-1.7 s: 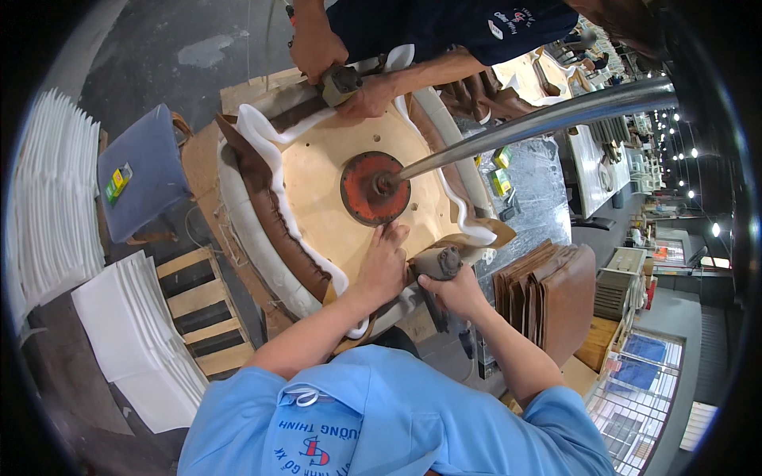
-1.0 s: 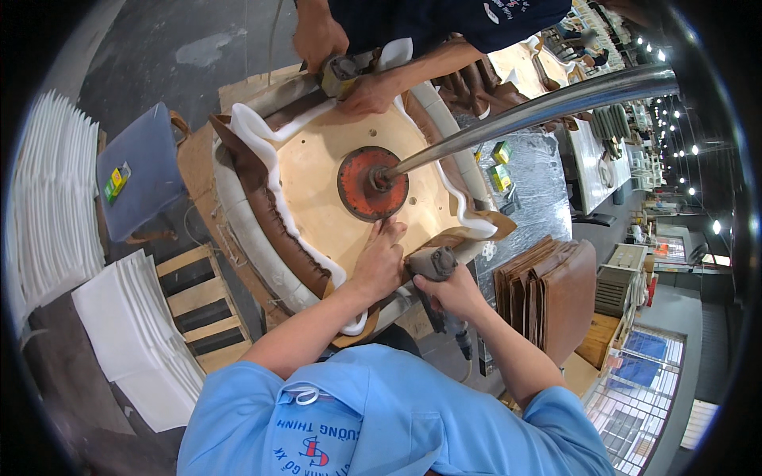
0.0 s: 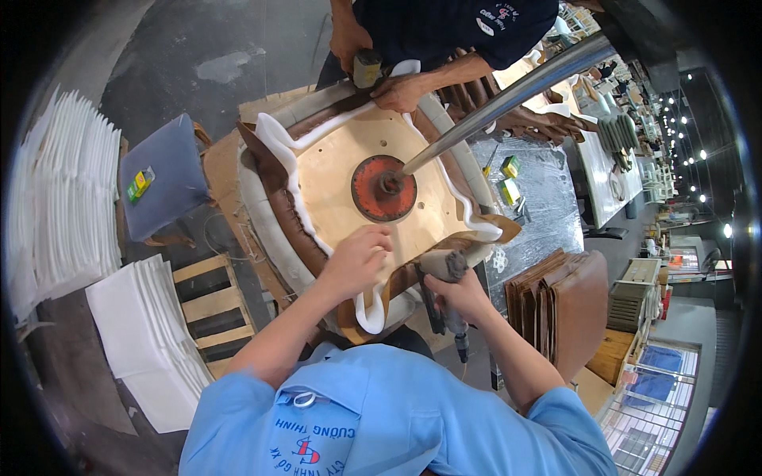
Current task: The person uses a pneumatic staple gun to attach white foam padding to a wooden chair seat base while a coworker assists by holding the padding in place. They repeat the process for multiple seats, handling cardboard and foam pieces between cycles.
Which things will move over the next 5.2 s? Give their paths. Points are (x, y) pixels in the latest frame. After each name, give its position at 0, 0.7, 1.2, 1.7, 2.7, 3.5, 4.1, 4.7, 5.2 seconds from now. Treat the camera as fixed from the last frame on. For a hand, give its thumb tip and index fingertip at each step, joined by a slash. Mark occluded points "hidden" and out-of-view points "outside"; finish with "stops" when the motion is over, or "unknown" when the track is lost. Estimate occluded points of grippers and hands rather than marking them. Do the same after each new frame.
grey pneumatic staple gun: (443, 276) (435, 273) (474, 298) (495, 267) (504, 257) stops
wooden seat with white foam and brown leather cover: (369, 200) (369, 200) (369, 200) (373, 194) (374, 188) (373, 195) (376, 199) (376, 126) (376, 126)
grey seat mold on swivel board: (360, 212) (360, 212) (360, 212) (384, 200) (367, 198) (363, 201) (367, 208) (447, 210) (415, 220)
left hand: (377, 255)/(382, 248) (327, 325)/(329, 319) (374, 344)/(379, 335) (388, 317)/(385, 285) (386, 310)/(394, 280) (382, 316)/(389, 288) (378, 316)/(380, 304) (486, 294)/(491, 282) (472, 274)/(476, 258)
right hand: (421, 278)/(425, 276) (413, 275)/(417, 272) (464, 295)/(472, 276) (497, 248)/(496, 251) (487, 205)/(482, 200) (479, 214)/(478, 211) (465, 218)/(472, 209) (564, 275)/(563, 276) (574, 269)/(580, 273)

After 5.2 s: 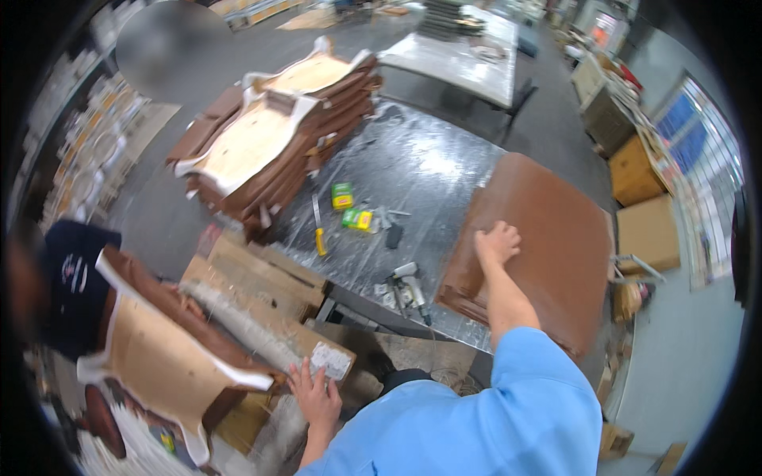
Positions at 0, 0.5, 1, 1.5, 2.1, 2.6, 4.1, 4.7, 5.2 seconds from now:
grey seat mold on swivel board: (244, 393) (215, 404) (218, 404) (216, 404) (220, 392) (223, 388) (306, 434) stops
brown leather sheet with tan backing: (548, 244) (520, 226) (507, 219) (509, 218) (530, 215) (567, 269) outside (215, 410) (226, 390)
left hand: (335, 382)/(326, 367) (326, 378)/(318, 367) (322, 389)/(303, 376) (321, 417)/(299, 404) (312, 438)/(281, 426) (302, 444)/(279, 431) outside (150, 442)/(157, 437) (232, 472)/(230, 473)
right hand: (484, 232)/(499, 224) (486, 226)/(494, 225) (489, 225)/(502, 219) (488, 224)/(495, 219) (535, 222)/(535, 229) (589, 230)/(584, 228) (208, 436)/(183, 402) (139, 326)/(134, 322) (251, 303)/(254, 295)

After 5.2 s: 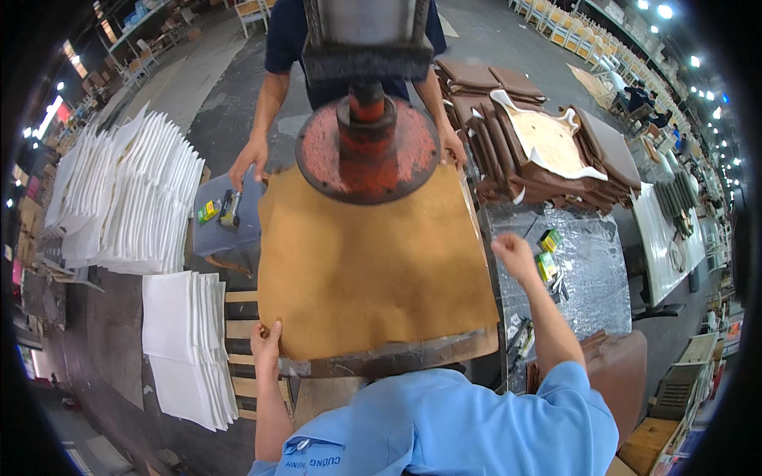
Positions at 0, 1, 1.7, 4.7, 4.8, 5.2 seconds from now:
brown leather sheet with tan backing: (374, 264) (355, 272) (331, 284) stops
wooden seat board with white foam padding: hidden hidden hidden (112, 342) (116, 353) (140, 401)
left hand: (272, 318)/(260, 313) (272, 336)/(272, 338) (266, 418)/(268, 416) (94, 363)/(94, 358) (103, 379)/(102, 369) (121, 415)/(126, 401)
right hand: (481, 241)/(485, 239) (490, 284)/(500, 270) (309, 385)/(302, 374) unknown

